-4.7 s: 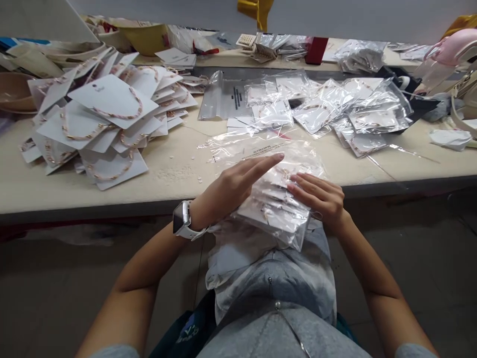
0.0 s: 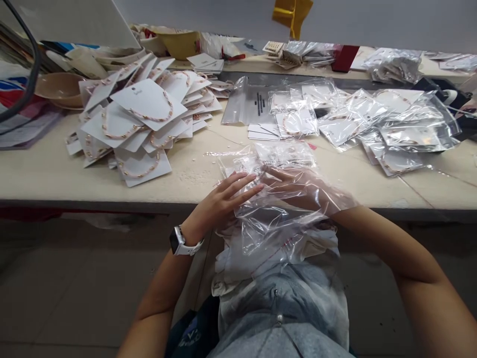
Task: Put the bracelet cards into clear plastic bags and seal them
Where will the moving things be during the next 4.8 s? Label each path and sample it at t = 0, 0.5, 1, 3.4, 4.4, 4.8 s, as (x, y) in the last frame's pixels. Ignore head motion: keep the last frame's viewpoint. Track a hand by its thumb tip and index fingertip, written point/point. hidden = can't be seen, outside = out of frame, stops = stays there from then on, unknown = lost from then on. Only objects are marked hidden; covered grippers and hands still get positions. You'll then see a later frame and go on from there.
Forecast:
large clear bag of bracelet cards: (274, 194) (274, 186) (275, 189) (267, 191) (291, 74) (276, 87)
left hand: (236, 193)/(265, 186) (242, 197)/(267, 189) (245, 204)/(266, 196) (247, 198)/(264, 190) (215, 13)/(233, 40) (207, 14)/(218, 15)

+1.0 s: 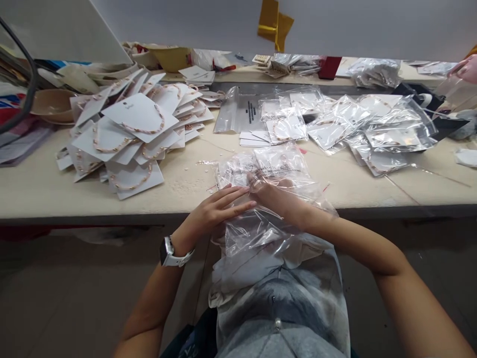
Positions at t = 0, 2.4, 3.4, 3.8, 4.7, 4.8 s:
large clear bag of bracelet cards: (267, 194) (260, 197) (272, 87) (261, 98) (278, 146) (274, 165)
left hand: (238, 211)/(257, 202) (240, 205)/(256, 195) (198, 35)/(216, 58) (191, 36)/(201, 37) (221, 153)/(221, 154) (226, 192)/(229, 191)
right hand: (264, 194)/(239, 193) (273, 200)/(264, 180) unknown

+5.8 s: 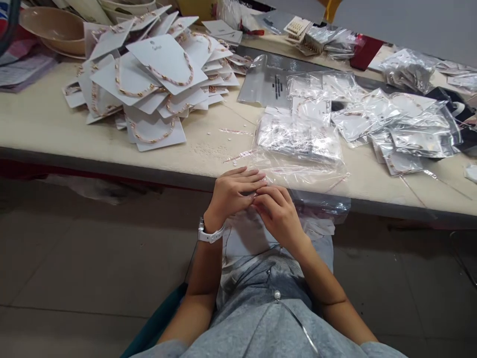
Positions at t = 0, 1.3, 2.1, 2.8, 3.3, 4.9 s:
right hand: (256, 202)/(248, 206) (269, 203)/(258, 207) (257, 203)/(256, 194) (255, 201)/(250, 199) (272, 200)/(263, 209) unknown

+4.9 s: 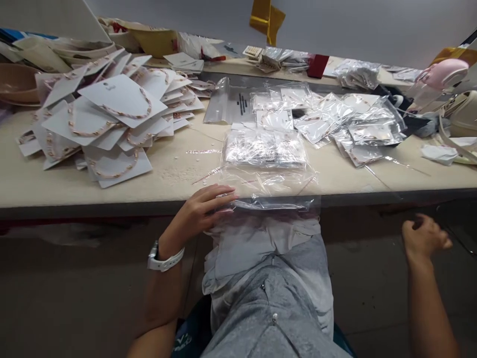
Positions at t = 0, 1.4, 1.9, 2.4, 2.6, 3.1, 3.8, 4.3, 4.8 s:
large clear bag of bracelet cards: (267, 164) (265, 157) (267, 157) (263, 156) (266, 157) (267, 156) (278, 134) (255, 70) (250, 37)
left hand: (231, 211)/(240, 199) (232, 130)/(225, 144) (229, 136)/(216, 146) (274, 151)/(273, 136) (266, 151)/(264, 136) (263, 153)/(259, 136) (268, 132)/(272, 135) (247, 46)/(249, 51) outside/(246, 4)

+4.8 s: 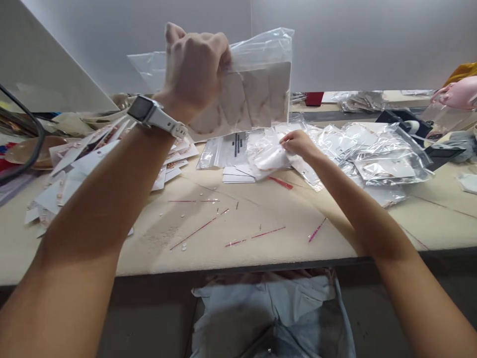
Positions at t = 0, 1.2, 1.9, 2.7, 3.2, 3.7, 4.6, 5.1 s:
large clear bag of bracelet cards: (235, 89) (255, 130) stops
white card with pink bracelet: hidden hidden (129, 186) (255, 182) (257, 183) (256, 184) (253, 185) (253, 185)
small clear bag with recycling symbol: hidden hidden hidden (289, 154) (289, 156) (295, 151) (249, 234) (228, 164)
left hand: (226, 57)/(225, 65) (149, 143)/(143, 132) (127, 165)/(128, 154) (264, 200)/(264, 187) (259, 196)/(263, 187) (264, 201)/(260, 163) (248, 182)/(249, 180) (193, 132)/(189, 138)
right hand: (285, 145)/(280, 144) (346, 101)/(339, 116) (284, 170)/(284, 156) (294, 159)/(293, 165) (297, 152)/(303, 156) (314, 134)/(307, 141) (280, 208)/(275, 214) (262, 177)/(266, 163)

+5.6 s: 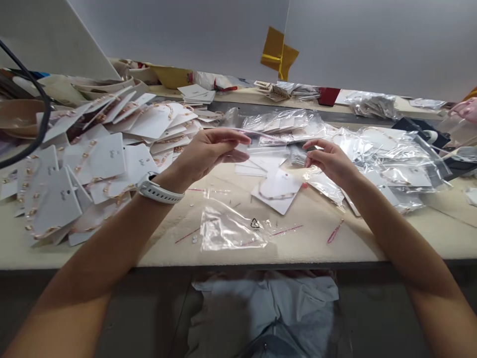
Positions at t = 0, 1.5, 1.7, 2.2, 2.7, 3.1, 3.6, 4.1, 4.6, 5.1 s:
white card with pink bracelet: (277, 190) (278, 148) (275, 156) (294, 166) (277, 145) (266, 164) (247, 135) (252, 136) (263, 145) (253, 151)
small clear bag with recycling symbol: (244, 199) (245, 227) (249, 222) (252, 224) (255, 224) (252, 214) (246, 210) (238, 215) (251, 216) (246, 216)
left hand: (241, 144)/(248, 140) (262, 188)/(271, 152) (261, 184)/(264, 139) (265, 201)/(275, 145) (266, 197)/(277, 147) (262, 158)/(263, 150) (242, 136)/(236, 124) (239, 135)/(248, 136) (248, 152)/(254, 136) (230, 133)/(245, 124)
right hand: (305, 156)/(302, 153) (291, 120)/(283, 127) (284, 126)/(275, 139) (304, 120)/(289, 131) (291, 106)/(277, 122) (261, 134)/(247, 131) (250, 177)/(241, 172) (239, 175)/(236, 170) (242, 173)/(255, 186) (254, 166)/(243, 156)

